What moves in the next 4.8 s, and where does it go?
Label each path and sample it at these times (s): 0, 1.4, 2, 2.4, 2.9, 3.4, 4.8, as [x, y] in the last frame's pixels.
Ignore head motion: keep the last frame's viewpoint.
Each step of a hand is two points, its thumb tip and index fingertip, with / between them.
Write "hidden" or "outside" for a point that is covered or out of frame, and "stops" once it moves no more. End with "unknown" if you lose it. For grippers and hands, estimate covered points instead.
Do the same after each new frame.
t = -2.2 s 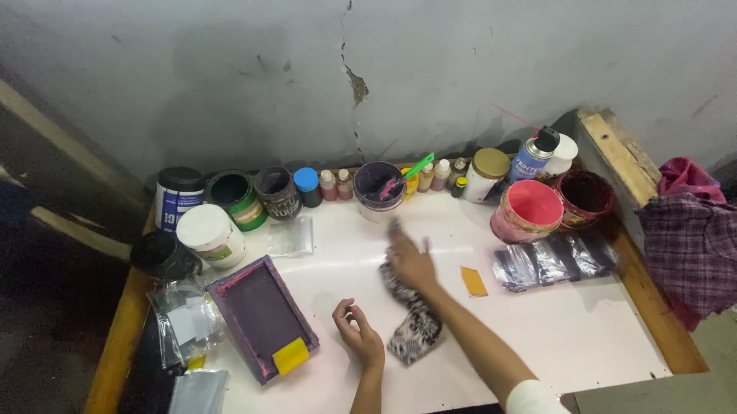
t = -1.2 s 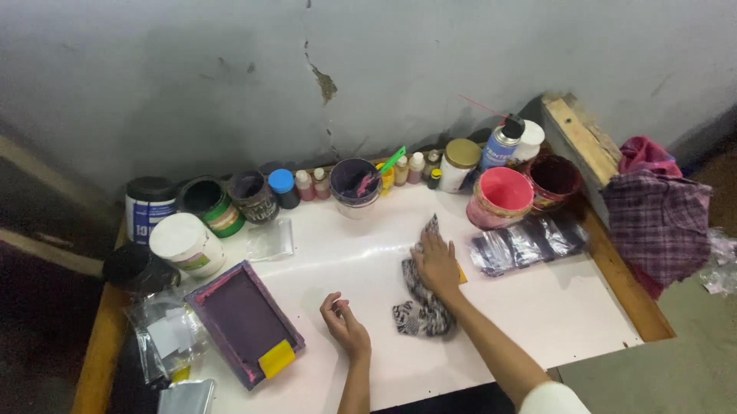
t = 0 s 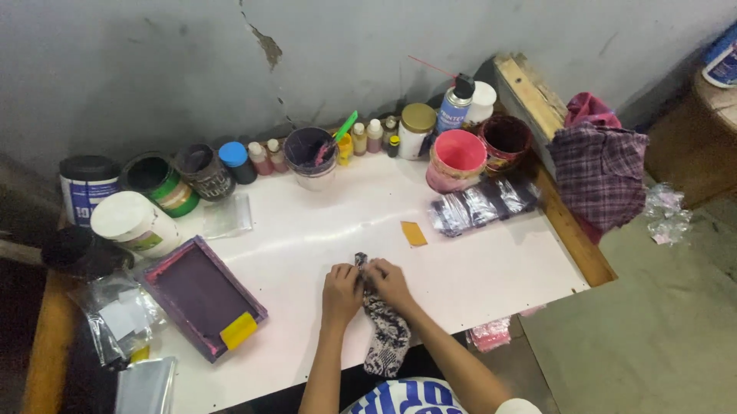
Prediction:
black and cream patterned cloth: [383, 322] [377, 339] [379, 340] [377, 299] [382, 287] [376, 287] [369, 306]
left hand: [360, 279]/[360, 277] [365, 277]/[371, 270] [363, 277]/[371, 268] [365, 283]/[362, 277] [389, 297]/[370, 278] [382, 289]/[362, 260] [340, 258]/[375, 278]
right hand: [363, 267]/[363, 272] [363, 262]/[359, 266] [361, 262]/[358, 263] [398, 228]/[383, 229] [406, 223]/[395, 222] [383, 271]/[385, 232] [367, 275]/[368, 257]

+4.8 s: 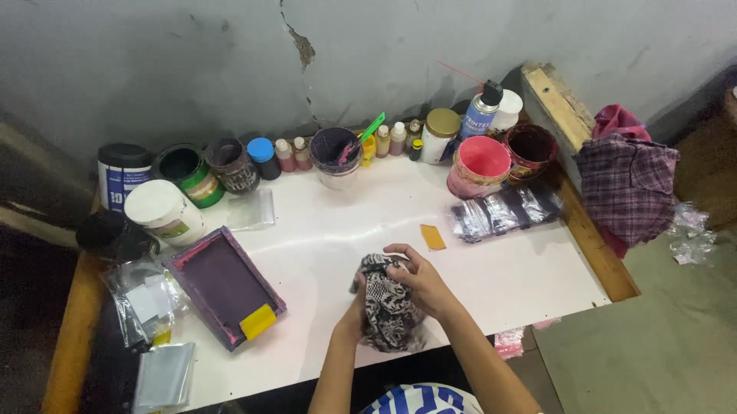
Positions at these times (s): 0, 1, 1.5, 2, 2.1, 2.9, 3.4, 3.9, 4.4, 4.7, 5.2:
black and cream patterned cloth: [388, 304] [376, 221] [375, 265] [373, 248] [371, 247] [351, 249] [330, 249] [397, 212] [383, 260] [405, 215] [406, 247]
left hand: [364, 253]/[394, 276] [324, 213]/[309, 200] [350, 305]/[348, 294] [371, 258]/[361, 237] [365, 256]/[356, 236] [342, 279]/[338, 271] [337, 287]/[336, 275] stops
right hand: [389, 272]/[389, 254] [432, 194]/[450, 171] [438, 294]/[432, 284] [376, 252]/[373, 245] [369, 257]/[363, 246] [331, 231]/[344, 205] [297, 257]/[297, 227] [383, 188]/[387, 171] [357, 246]/[353, 230] [388, 192]/[400, 175] [384, 226]/[396, 202]

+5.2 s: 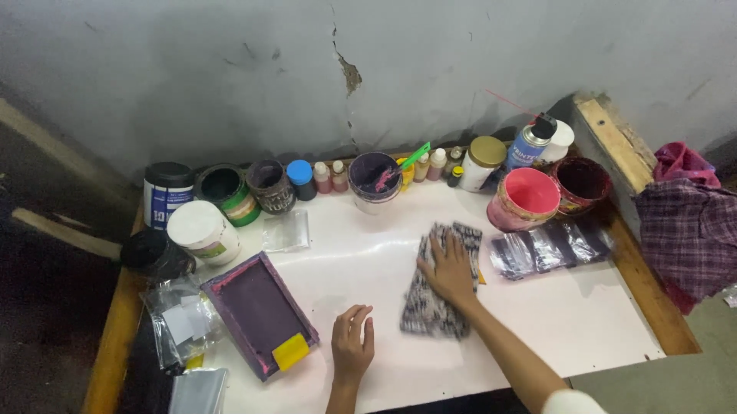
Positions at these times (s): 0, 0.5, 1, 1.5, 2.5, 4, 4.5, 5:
black and cream patterned cloth: [441, 282] [385, 306] [442, 340] [419, 356] [348, 252] [411, 267] [482, 353] [557, 326]
right hand: [419, 258]/[432, 232] [350, 294]/[353, 265] [408, 323]/[416, 289] [391, 369]/[380, 347] [326, 232]/[326, 212] [389, 243]/[394, 221] [451, 329]/[454, 301] [556, 289]/[583, 287]

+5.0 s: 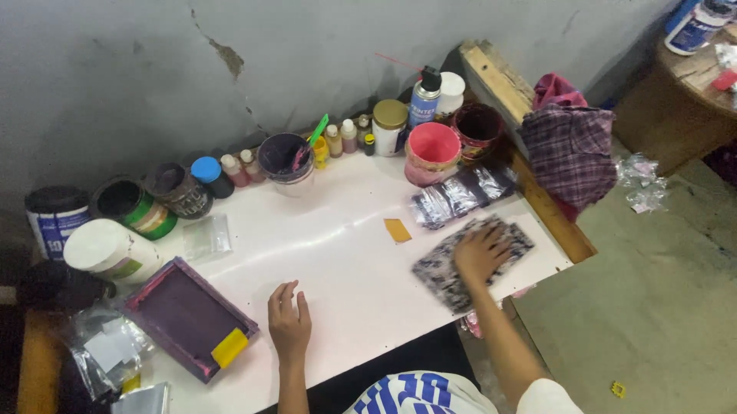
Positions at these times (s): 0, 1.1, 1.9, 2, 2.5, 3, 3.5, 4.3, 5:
black and cream patterned cloth: [472, 262] [487, 257] [471, 270] stops
small folded clear plastic bags: [208, 238] [208, 238] [208, 238] [208, 238] [214, 240] [254, 244] stops
left hand: [300, 295]/[296, 283] [303, 296]/[300, 285] [309, 283]/[299, 273] [298, 267]/[284, 262] [252, 240]/[238, 239] [333, 264]/[332, 257] [306, 262]/[304, 257] [302, 248]/[300, 247] [310, 247]/[302, 245]
right hand: [472, 231]/[496, 224] [484, 229]/[498, 218] [402, 253]/[422, 234] [359, 280]/[369, 254] [335, 283]/[344, 251] [348, 257]/[352, 244] [321, 244]/[329, 243] [333, 235]/[337, 232] [338, 233]/[341, 232]

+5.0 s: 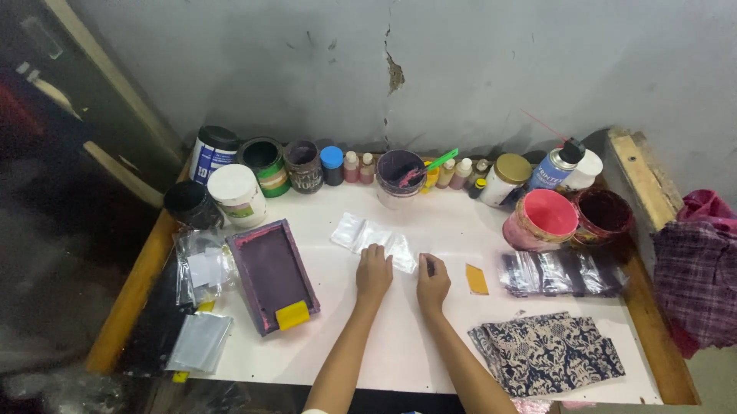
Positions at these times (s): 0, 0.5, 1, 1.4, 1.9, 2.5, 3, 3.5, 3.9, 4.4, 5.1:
small folded clear plastic bags: [349, 231] [351, 230] [311, 193] [300, 184] [306, 212] stops
long clear plastic bag strip: [391, 247] [396, 249] [382, 247] [386, 240] [384, 245] [386, 244] [401, 248] [403, 247] [400, 248] [397, 244] [403, 236]
left hand: [390, 256]/[383, 251] [373, 245]/[372, 246] [296, 183]/[299, 187] [272, 170]/[273, 174] [331, 205]/[333, 209] [316, 210]/[315, 210] [396, 258]/[382, 242] [366, 254]/[365, 243] [343, 241]/[341, 236] [347, 251]/[328, 235] [352, 250]/[352, 236]
right hand: [423, 255]/[424, 255] [422, 256]/[424, 256] [420, 256]/[421, 257] [430, 257]/[430, 257] [428, 257]/[428, 258] [427, 257]/[428, 258] [441, 258]/[441, 253] [438, 260]/[450, 245] [449, 255]/[448, 248] [443, 256]/[440, 244] [455, 251]/[453, 243]

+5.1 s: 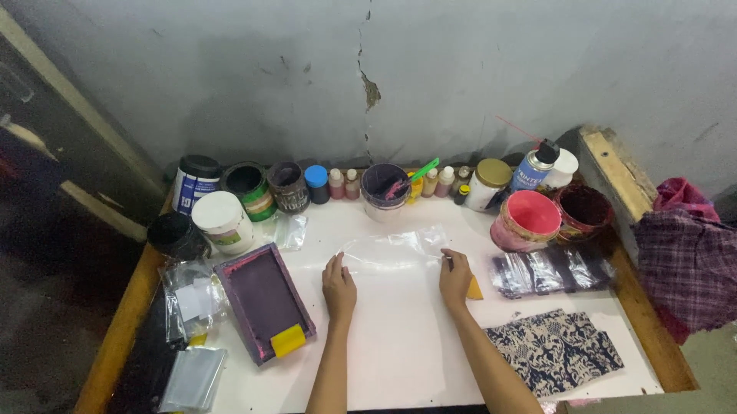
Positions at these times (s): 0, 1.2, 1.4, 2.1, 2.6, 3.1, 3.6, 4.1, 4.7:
left hand: [344, 268]/[342, 253] [366, 270]/[358, 264] [366, 270]/[359, 264] [363, 270]/[357, 264] [362, 270]/[355, 265] [361, 270]/[351, 263] [361, 270]/[350, 260] [364, 277]/[355, 266] [256, 343]/[246, 335]
right hand: [445, 258]/[443, 250] [427, 267]/[434, 258] [427, 267]/[434, 257] [428, 266]/[435, 260] [430, 266]/[441, 260] [431, 266]/[443, 259] [431, 267]/[442, 263] [431, 266]/[444, 257] [314, 324]/[312, 306]

